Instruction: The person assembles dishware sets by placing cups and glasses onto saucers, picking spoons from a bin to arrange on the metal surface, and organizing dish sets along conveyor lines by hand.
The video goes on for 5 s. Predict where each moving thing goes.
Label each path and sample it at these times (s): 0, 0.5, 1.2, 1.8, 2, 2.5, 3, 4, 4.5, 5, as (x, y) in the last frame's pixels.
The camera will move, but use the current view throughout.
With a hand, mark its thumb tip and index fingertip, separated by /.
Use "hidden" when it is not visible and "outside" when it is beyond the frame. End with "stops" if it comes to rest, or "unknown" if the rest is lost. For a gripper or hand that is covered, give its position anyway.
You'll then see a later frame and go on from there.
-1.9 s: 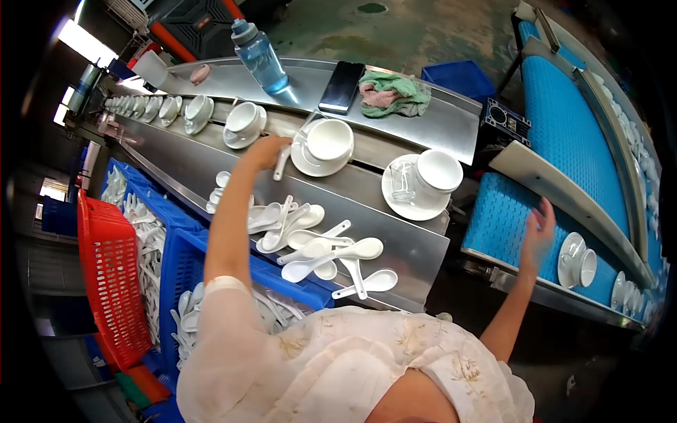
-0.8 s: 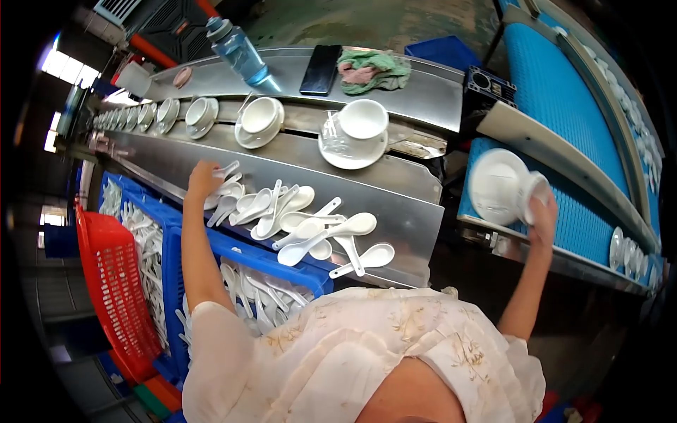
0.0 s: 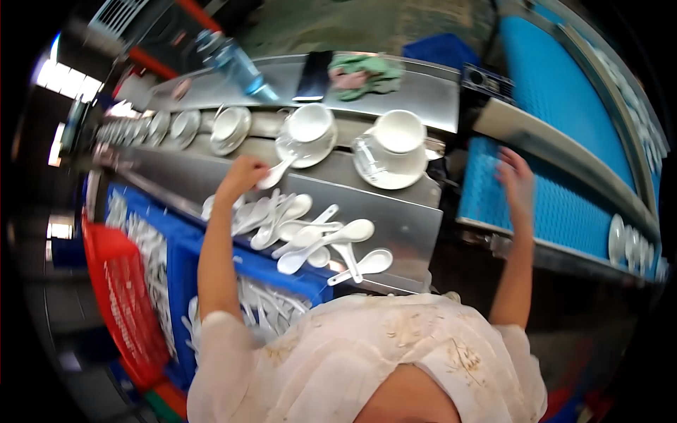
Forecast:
white cup, bowl and saucer set: (619, 239) (619, 239) (619, 239) (619, 239) (619, 239) (593, 226) (574, 216) (381, 143) stops
white ceramic spoon: (278, 171) (272, 144) (272, 144) hidden hidden hidden hidden hidden hidden hidden
white ceramic spoon: (350, 233) (350, 233) (349, 195) (297, 156) stops
white ceramic spoon: (366, 265) (366, 265) (366, 265) (366, 265) (366, 265) (366, 265) (366, 265) (366, 265) (426, 257) (373, 166)
left hand: (266, 172)/(266, 176) (266, 187)/(267, 180) (350, 206)/(350, 191) (283, 206)/(276, 176) (259, 234)/(250, 212) (262, 223)/(254, 209) (266, 227)/(256, 209) (258, 219)/(256, 213) (258, 221)/(258, 217) (258, 224)/(259, 220)
right hand: (503, 163)/(503, 149) (481, 279)/(474, 274) (418, 253)/(415, 246) (408, 245)/(411, 239) (410, 247)/(415, 241) (610, 226)/(618, 225) (584, 219)/(587, 203) (404, 214)/(399, 194) (451, 252)/(438, 250) (404, 191)/(399, 182)

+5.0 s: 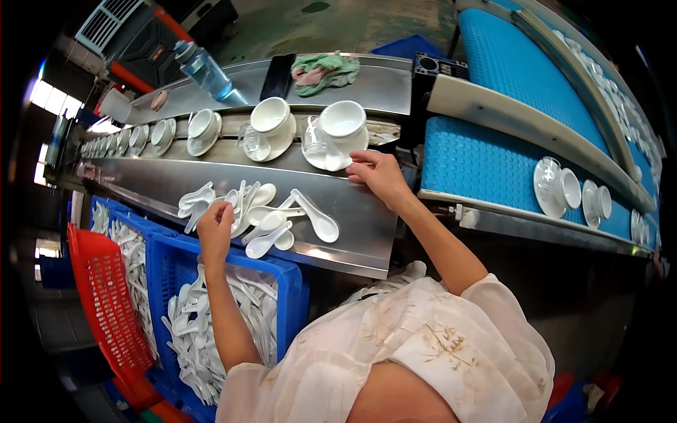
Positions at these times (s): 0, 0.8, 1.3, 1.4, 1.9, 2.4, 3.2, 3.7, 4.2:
white cup, bowl and saucer set: (555, 187) (559, 188) (568, 190) (571, 190) (578, 193) (574, 191) (570, 188) (568, 187) (562, 179)
white ceramic spoon: (330, 154) (317, 143) stops
right hand: (354, 167)/(350, 161) (528, 176)/(542, 153) (539, 181)/(554, 159) (543, 183)/(558, 162) (558, 187)/(576, 169) (556, 184)/(575, 169) (556, 185)/(577, 170) (556, 185)/(576, 170) (551, 182)/(569, 165)

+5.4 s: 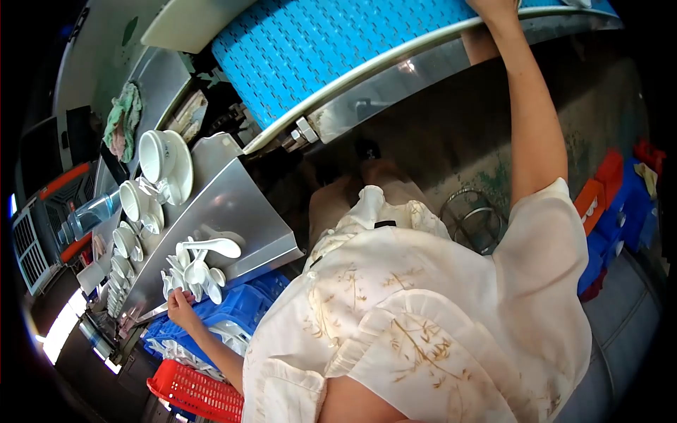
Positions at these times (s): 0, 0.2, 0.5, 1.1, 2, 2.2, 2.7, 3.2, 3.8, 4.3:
white cup, bowl and saucer set: outside outside outside outside outside outside outside (367, 3) (256, 74) (166, 178)
left hand: (176, 289)/(181, 289) (173, 290)/(177, 287) (171, 288)/(176, 287) (173, 288)/(177, 287) (173, 296)/(177, 293) (173, 295)/(177, 291) (170, 303)/(172, 299) (164, 294)/(162, 290) (162, 307)/(161, 304) (159, 307)/(157, 304)
right hand: outside outside outside (338, 181)/(325, 177) (283, 187)/(271, 185) (302, 213)/(292, 203) outside (359, 26)/(354, 5) (271, 63)/(259, 39) (170, 150)/(170, 131)

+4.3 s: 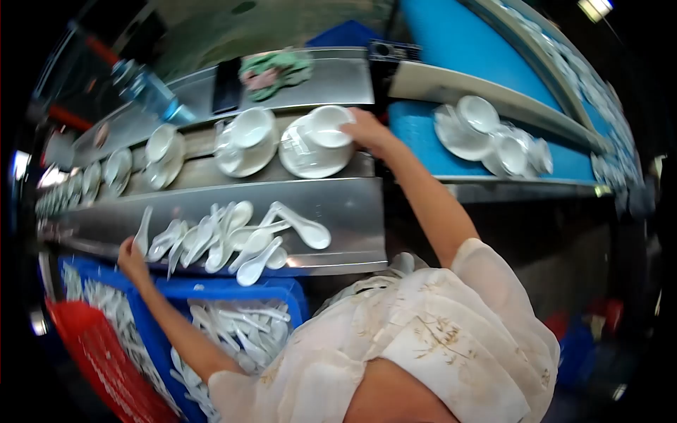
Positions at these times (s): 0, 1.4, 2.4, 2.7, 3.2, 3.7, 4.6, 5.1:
white cup, bowl and saucer set: (318, 142) (78, 186) stops
white cup, bowl and saucer set: (468, 127) (394, 125) (340, 129) (334, 138) (276, 148) (109, 179) stops
white cup, bowl and saucer set: (507, 153) (507, 153) (423, 127) (412, 127) (378, 136) (336, 137) (319, 143) (145, 162)
white cup, bowl and saucer set: (537, 157) (537, 157) (537, 157) (537, 157) (537, 157) (537, 157) (408, 142) (359, 146)
white ceramic spoon: hidden (237, 185) (216, 148) (216, 148) (216, 148) hidden hidden hidden
clear drinking glass: hidden (373, 123) (312, 129) (312, 129) (312, 129) (238, 122) hidden hidden
clear drinking glass: hidden hidden (418, 104) (399, 108) (354, 126) (315, 127) (299, 126) (237, 125)
clear drinking glass: hidden hidden hidden (465, 119) (465, 119) (465, 119) (395, 124) (349, 129)
left hand: (132, 242)/(131, 237) (252, 199)/(240, 188) (345, 182)/(348, 165) (331, 187)/(333, 164) (266, 184)/(264, 175) (241, 122)/(237, 115) (300, 181)/(303, 163) (256, 115)/(252, 104)
right hand: (339, 129)/(336, 118) (423, 113)/(416, 100) (446, 141)/(457, 133) (443, 132)/(446, 126) (417, 126)/(413, 114) (363, 120)/(373, 125) (439, 140)/(434, 122) (395, 137)/(386, 121)

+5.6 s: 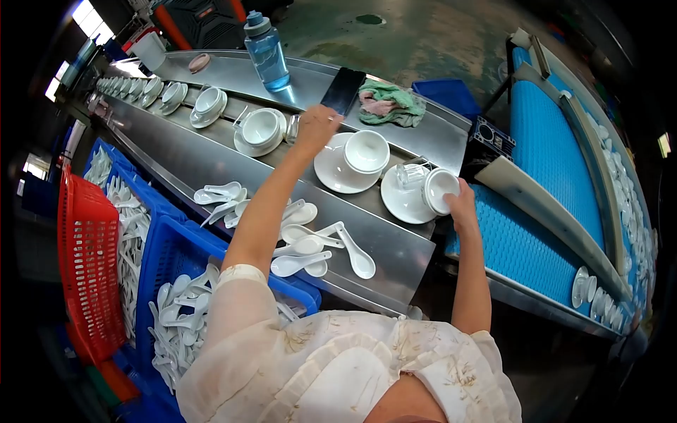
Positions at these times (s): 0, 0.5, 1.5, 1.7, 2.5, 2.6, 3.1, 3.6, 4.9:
white cup, bowl and saucer set: (419, 192) (388, 181) (302, 142) stops
white cup, bowl and saucer set: (583, 288) (583, 288) (583, 288) (583, 288) (583, 288) (583, 288) (583, 288) (530, 252) (345, 164)
white ceramic spoon: (223, 189) (205, 168) (180, 135) (192, 129) (181, 117) hidden hidden hidden hidden
white ceramic spoon: hidden hidden (211, 192) (211, 192) (209, 196) (207, 182) (218, 128) (209, 131) hidden
clear drinking glass: (293, 129) (265, 124) (179, 96) stops
clear drinking glass: (285, 127) (214, 116) stops
clear drinking glass: (413, 174) (382, 155) (253, 110) stops
left hand: (341, 120)/(333, 116) (276, 128)/(269, 116) (167, 139)/(166, 141) (183, 133)/(183, 130) (205, 199)/(204, 197) (202, 186)/(202, 184) (215, 126)/(216, 128) (201, 181)/(198, 174) (159, 155)/(157, 162)
right hand: (447, 196)/(446, 179) (413, 165)/(421, 174) (561, 273)/(566, 269) (566, 281)/(570, 283) (395, 297)/(391, 297) (374, 275)/(370, 275) (404, 289)/(403, 287) (545, 262)/(548, 253) (392, 162)/(394, 160)

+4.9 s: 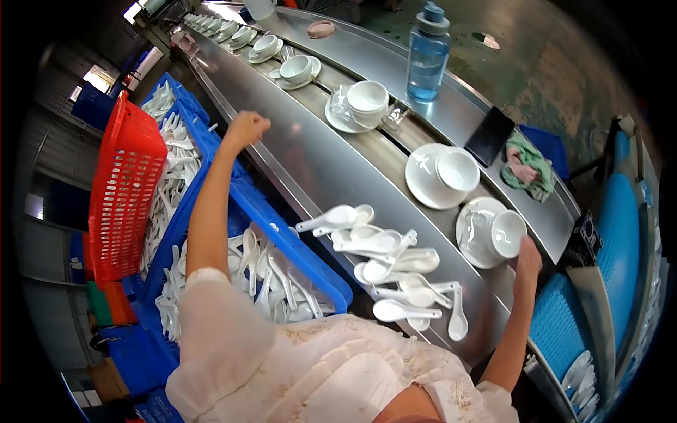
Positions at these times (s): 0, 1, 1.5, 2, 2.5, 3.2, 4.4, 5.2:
white cup, bowl and saucer set: (578, 373) (578, 373) (578, 373) (555, 352) (554, 334) (485, 330) (478, 337) (478, 337)
clear drinking glass: (395, 116) (395, 116) (395, 116) (395, 116) (395, 116) (402, 113) (426, 171) (426, 171)
left hand: (268, 123)/(263, 131) (296, 54)/(284, 51) (283, 60)/(283, 64) (297, 90)/(302, 81) (344, 213)/(346, 201) (405, 133)/(406, 109) (281, 303)/(274, 277) (242, 301)/(231, 289)
right hand: (523, 243)/(521, 238) (551, 354)/(554, 351) (550, 341)/(552, 340) (568, 372)/(571, 370) (563, 354)/(569, 346) (513, 355)/(521, 344) (472, 335)/(473, 325) (483, 369)/(484, 361)

